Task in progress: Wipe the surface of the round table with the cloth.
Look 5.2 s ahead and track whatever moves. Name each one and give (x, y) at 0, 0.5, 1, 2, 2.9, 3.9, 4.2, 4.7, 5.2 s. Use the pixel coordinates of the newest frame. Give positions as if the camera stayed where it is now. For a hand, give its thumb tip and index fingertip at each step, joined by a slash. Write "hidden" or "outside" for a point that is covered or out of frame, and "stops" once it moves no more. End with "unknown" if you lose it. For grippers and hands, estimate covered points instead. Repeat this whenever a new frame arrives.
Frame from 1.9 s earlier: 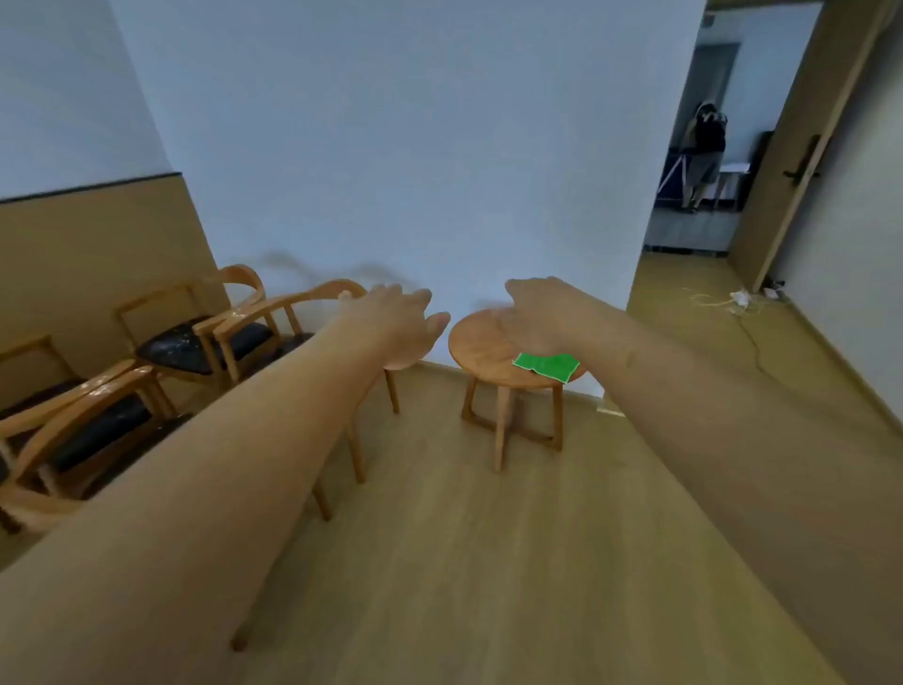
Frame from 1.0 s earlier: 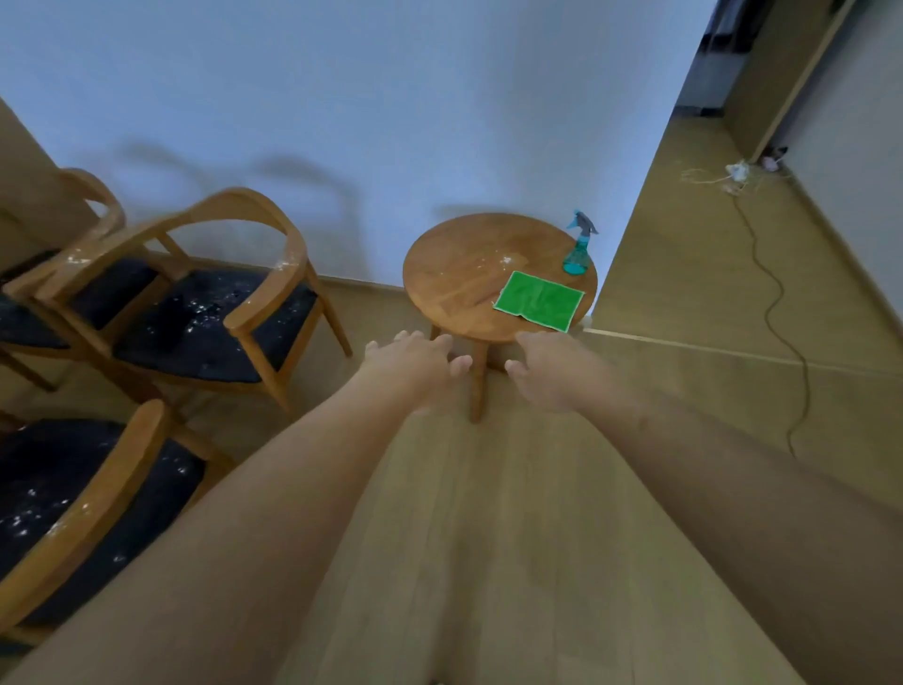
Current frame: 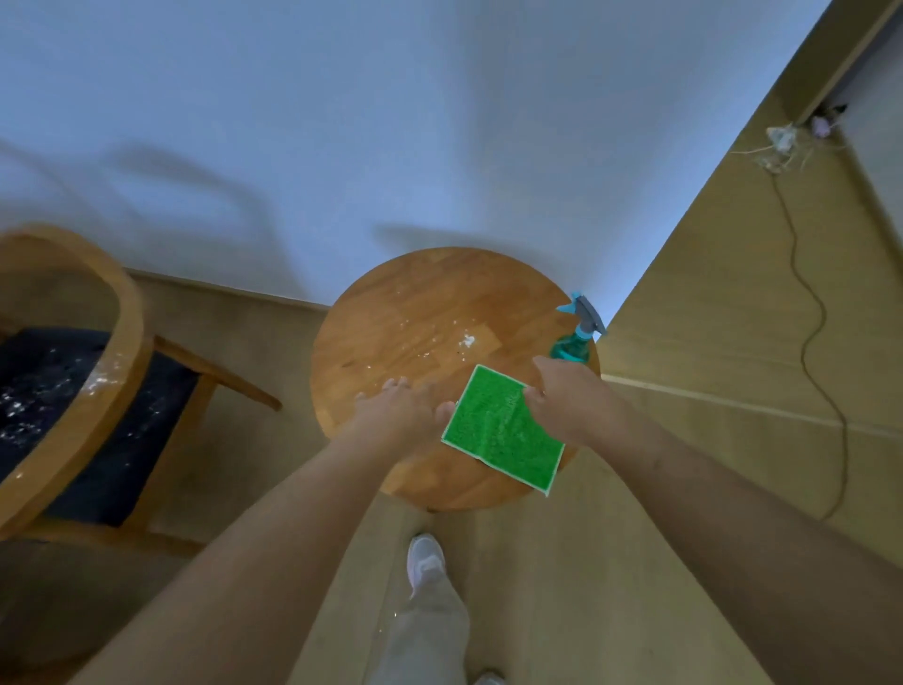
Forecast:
green cleaning cloth: (508, 428) (508, 428) (514, 418) (512, 428) (501, 417) (501, 364) (463, 324) (447, 416) (465, 294)
teal spray bottle: (577, 336) (577, 336) (583, 342) (576, 364) (589, 358) stops
left hand: (450, 400)/(430, 381) (477, 375)/(463, 360) (509, 409)/(499, 381) (510, 450)/(497, 399) (511, 440)/(486, 384) (453, 397)/(420, 361) (384, 389)/(353, 374) (322, 405)/(314, 417) (317, 406)/(329, 422)
right hand: (528, 382)/(536, 374) (536, 370)/(539, 361) (570, 343)/(597, 326) (541, 339)/(548, 338) (567, 341)/(585, 334) (476, 356)/(492, 335) (435, 315)/(451, 295) (420, 427)/(411, 405) (438, 284)/(456, 267)

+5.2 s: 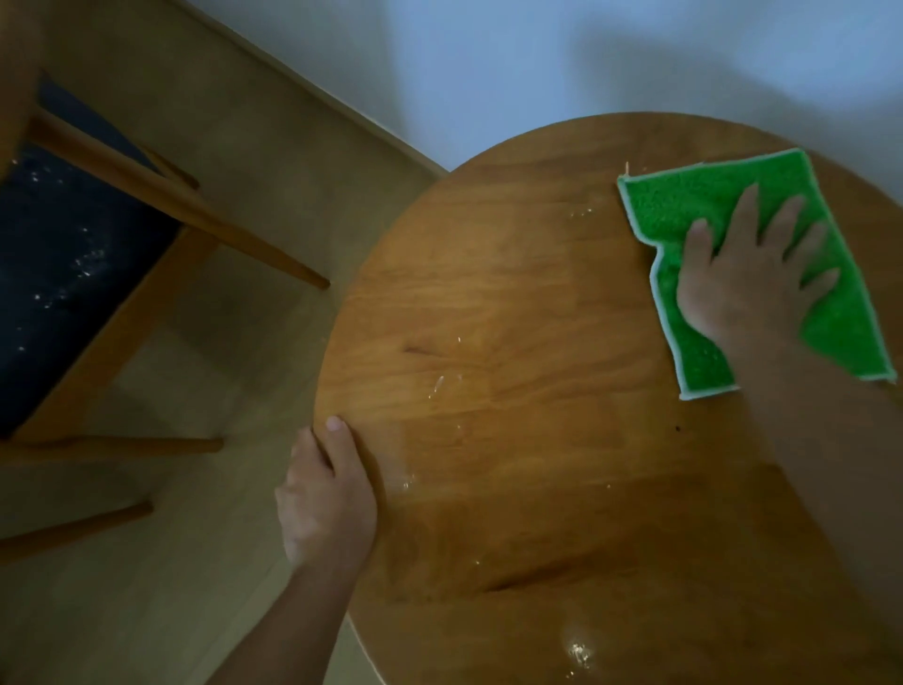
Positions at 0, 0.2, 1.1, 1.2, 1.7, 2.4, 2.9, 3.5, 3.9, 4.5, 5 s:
green cleaning cloth: (756, 275) (716, 213) (547, 336) (549, 278) (520, 574) (493, 445) (644, 349) (551, 514) (536, 552) (568, 524) (580, 361)
left hand: (320, 417)/(341, 448) (323, 416)/(337, 447) (324, 416)/(332, 441) (324, 416)/(331, 438) (321, 415)/(331, 433) (318, 416)/(333, 441) (317, 416)/(330, 442) (319, 414)/(328, 434) (320, 415)/(328, 435) (322, 413)/(333, 442) (322, 415)/(333, 443)
right hand: (697, 221)/(754, 190) (651, 161)/(712, 131) (478, 325)/(488, 261) (482, 260)/(503, 204) (450, 625)/(434, 537) (417, 451)/(428, 379) (591, 323)/(619, 270) (486, 499)/(488, 434) (462, 562)/(462, 486) (503, 533)/(501, 455) (506, 333)/(552, 275)

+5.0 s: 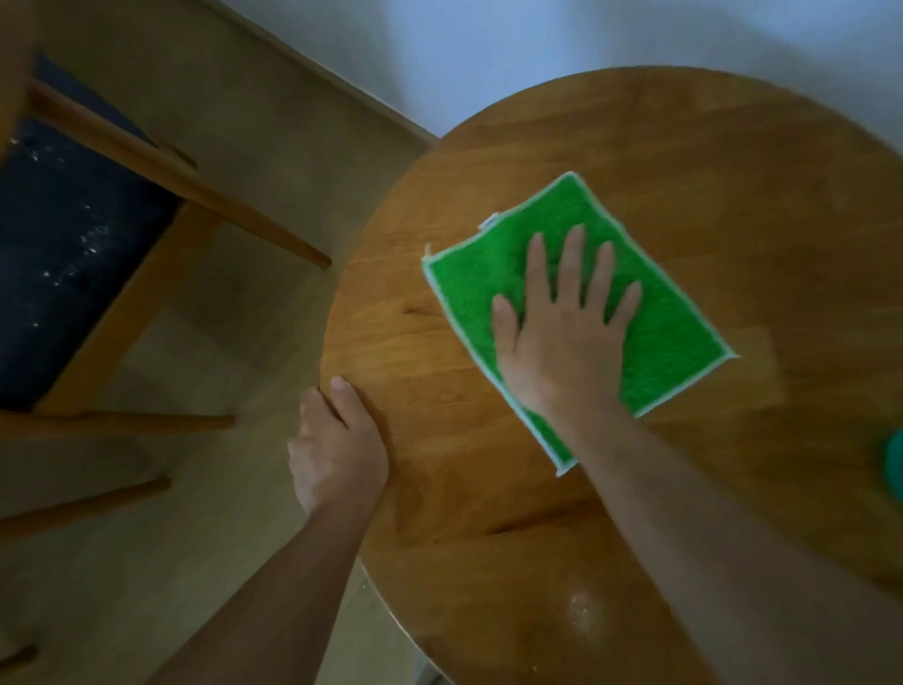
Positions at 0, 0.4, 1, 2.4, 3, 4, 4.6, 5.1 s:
green cleaning cloth: (576, 318) (634, 398) (678, 180) (545, 188) (599, 491) (823, 631) (674, 586) (495, 576)
right hand: (503, 292)/(547, 235) (573, 383)/(583, 325) (619, 122)/(680, 81) (472, 156)/(500, 102) (540, 493)/(550, 424) (774, 596)/(803, 534) (614, 554)/(637, 485) (408, 586)/(431, 505)

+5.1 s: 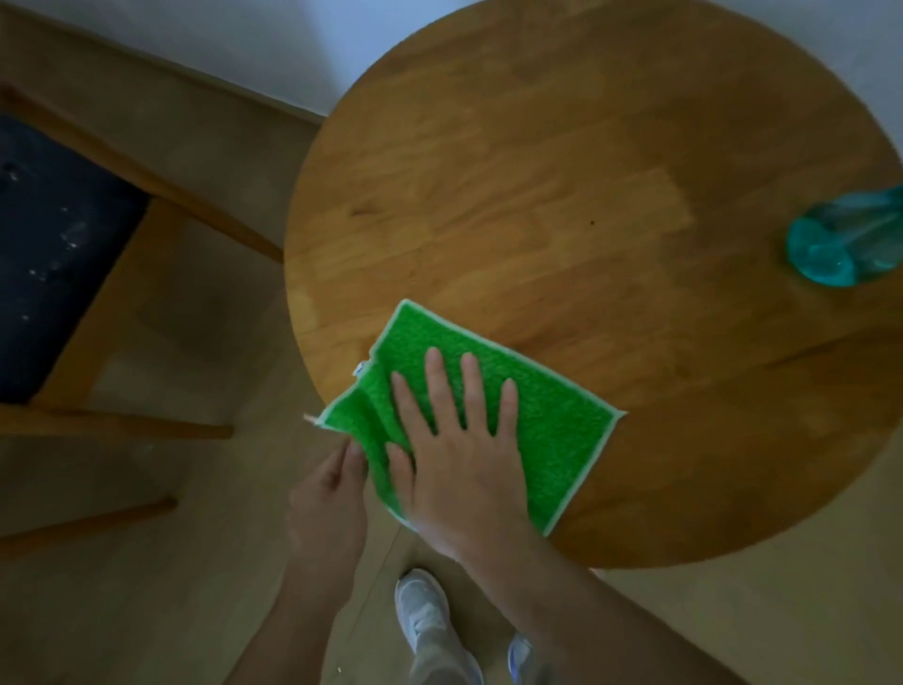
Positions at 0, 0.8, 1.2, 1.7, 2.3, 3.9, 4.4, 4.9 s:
green cleaning cloth: (470, 424) (667, 421) (469, 277) (549, 450) (685, 441) hidden hidden hidden
teal spray bottle: (854, 237) (854, 237) (854, 237) (854, 237) (854, 237) (854, 237) outside outside
left hand: (348, 445)/(375, 456) (556, 440)/(534, 374) (521, 444)/(488, 376) (546, 426)/(522, 365) (707, 430)/(689, 352) outside outside outside
right hand: (391, 444)/(401, 372) (586, 417)/(591, 361) (406, 267)/(418, 212) (486, 493)/(488, 406) (624, 454)/(657, 371) unknown

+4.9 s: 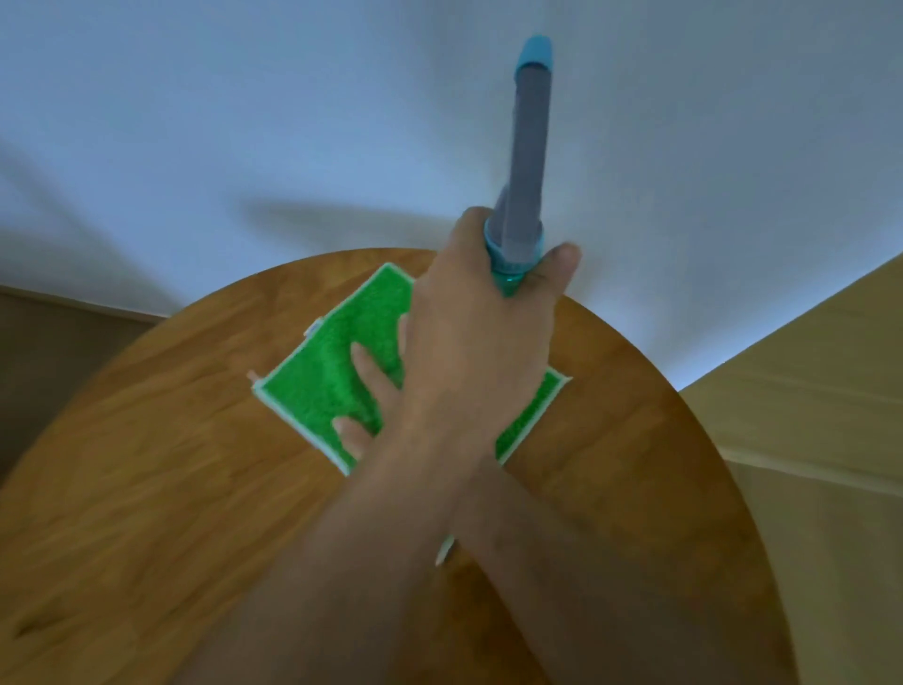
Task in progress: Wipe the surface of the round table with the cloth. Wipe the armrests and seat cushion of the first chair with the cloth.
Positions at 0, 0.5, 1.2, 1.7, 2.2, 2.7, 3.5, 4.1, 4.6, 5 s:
green cleaning cloth: hidden (556, 354) (407, 347) (654, 541) outside outside outside outside hidden hidden
teal spray bottle: (514, 247) (393, 240) (225, 315) (235, 333) stops
left hand: (576, 235)/(547, 244) (430, 193)/(413, 200) (257, 306)/(220, 289) (394, 521)/(380, 482) outside outside outside outside unknown

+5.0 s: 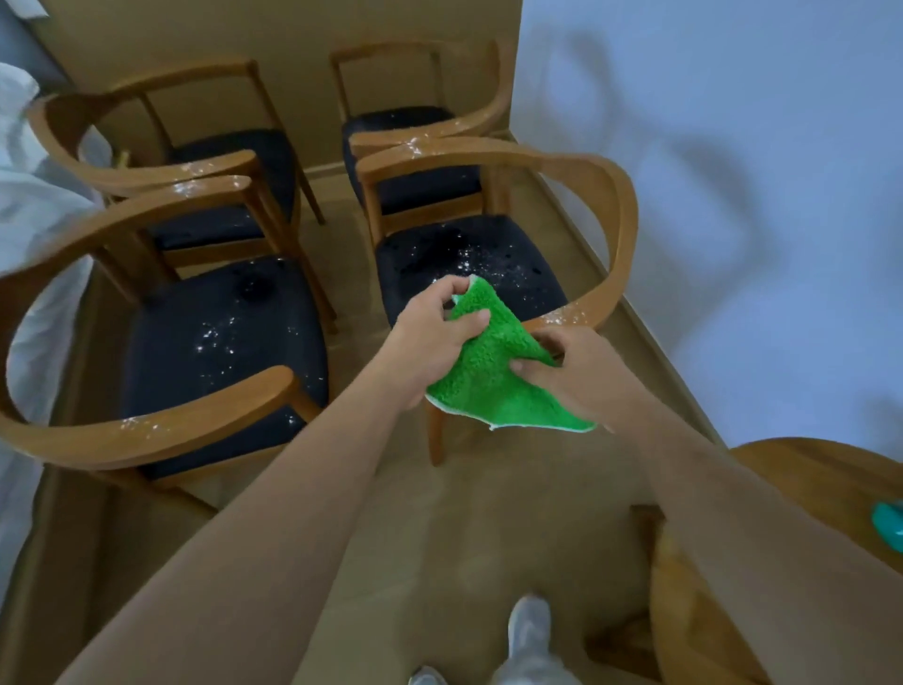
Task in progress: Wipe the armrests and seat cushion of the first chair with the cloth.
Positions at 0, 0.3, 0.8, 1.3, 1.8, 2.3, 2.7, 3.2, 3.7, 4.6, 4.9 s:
green cleaning cloth: (497, 367) (521, 283) (478, 349) (492, 348) (501, 348) (568, 322) (527, 336) (516, 346) (590, 298) (555, 321) (508, 340)
left hand: (487, 313)/(490, 299) (551, 244)/(566, 209) (422, 347)/(422, 335) (482, 329)/(474, 326) (450, 312)/(450, 331) (458, 305)/(455, 331) (458, 307)/(453, 332) (455, 313)/(451, 333) stops
right hand: (510, 361)/(512, 342) (542, 301)/(536, 277) (455, 348)/(454, 332) (483, 342)/(484, 338) (462, 340)/(461, 339) (542, 303)/(555, 329) (508, 315)/(533, 337) (483, 327)/(492, 351) (565, 287)/(575, 310) (530, 312)/(534, 334) (481, 334)/(488, 349)

